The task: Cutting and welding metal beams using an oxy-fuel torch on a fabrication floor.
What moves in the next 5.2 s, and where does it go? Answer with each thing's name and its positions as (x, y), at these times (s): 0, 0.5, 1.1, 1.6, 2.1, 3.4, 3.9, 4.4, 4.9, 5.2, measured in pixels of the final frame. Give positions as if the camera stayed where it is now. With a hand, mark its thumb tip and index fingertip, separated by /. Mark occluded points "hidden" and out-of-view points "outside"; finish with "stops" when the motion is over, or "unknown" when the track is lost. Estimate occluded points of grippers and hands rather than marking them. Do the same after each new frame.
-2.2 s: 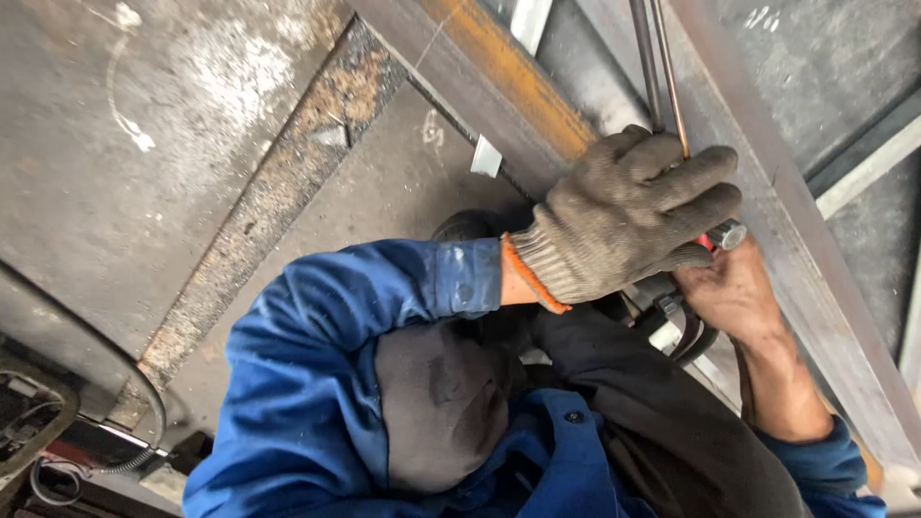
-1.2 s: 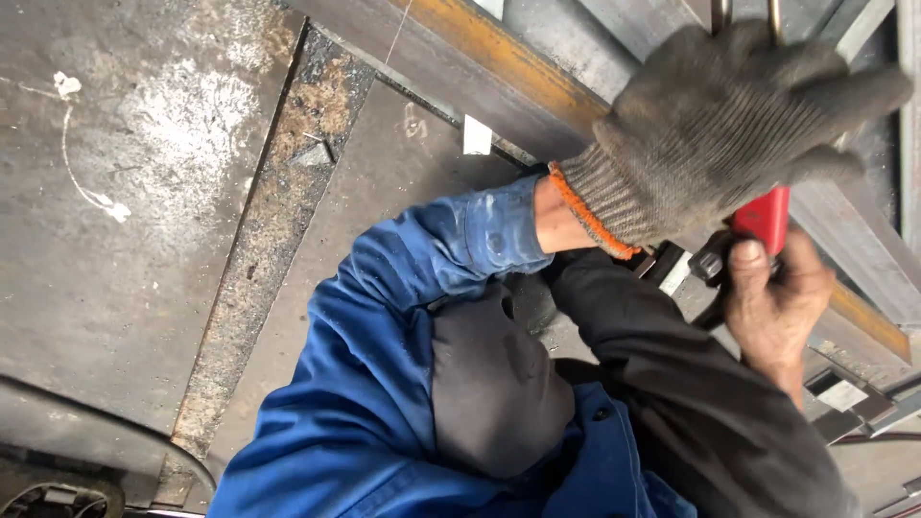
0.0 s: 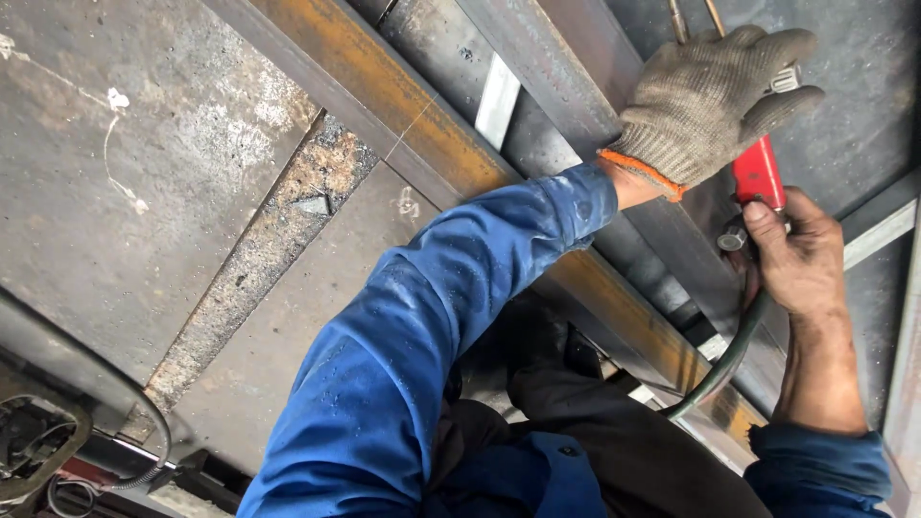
left hand: (816, 100)/(805, 33) (824, 100)/(816, 29) (814, 111)/(815, 38) (817, 105)/(812, 32) (821, 106)/(819, 32) (822, 116)/(816, 38) (825, 108)/(833, 12) (824, 107)/(829, 29) stops

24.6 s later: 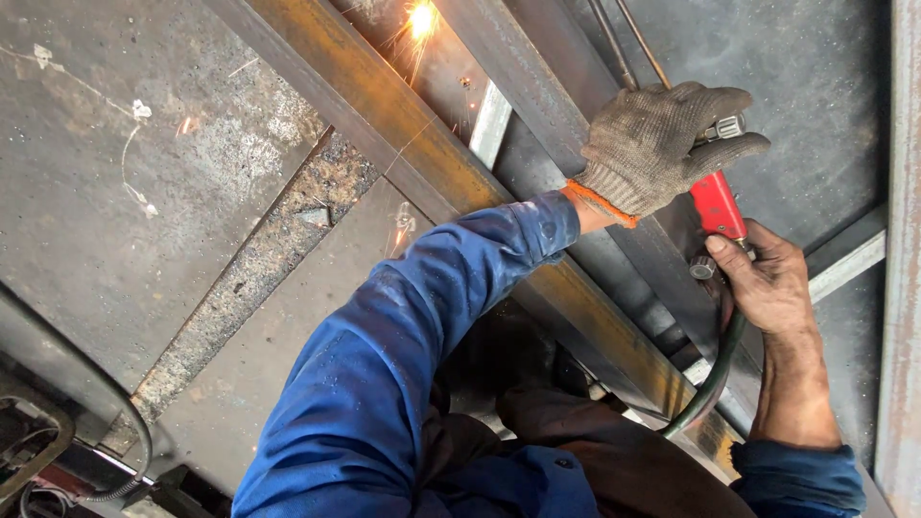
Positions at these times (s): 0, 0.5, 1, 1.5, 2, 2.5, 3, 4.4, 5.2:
red-handled oxy-fuel cutting torch: (698, 161) (700, 161) (697, 162) (696, 164) (711, 193) (597, 278) (529, 237) (584, 218) (611, 197)
left hand: (757, 155)/(740, 95) (758, 158)/(738, 97) (758, 157)/(742, 97) (755, 161)/(739, 101) (749, 218)/(771, 165) (542, 301)/(539, 240) (504, 267)/(491, 213) (545, 241)/(538, 195) (513, 240)/(512, 209)
right hand: (710, 244)/(709, 229) (711, 242)/(709, 230) (711, 243)/(709, 231) (708, 244)/(707, 233) (727, 285)/(727, 259) (617, 339)/(625, 298) (562, 325)/(594, 293) (653, 296)/(670, 264) (663, 276)/(678, 248)

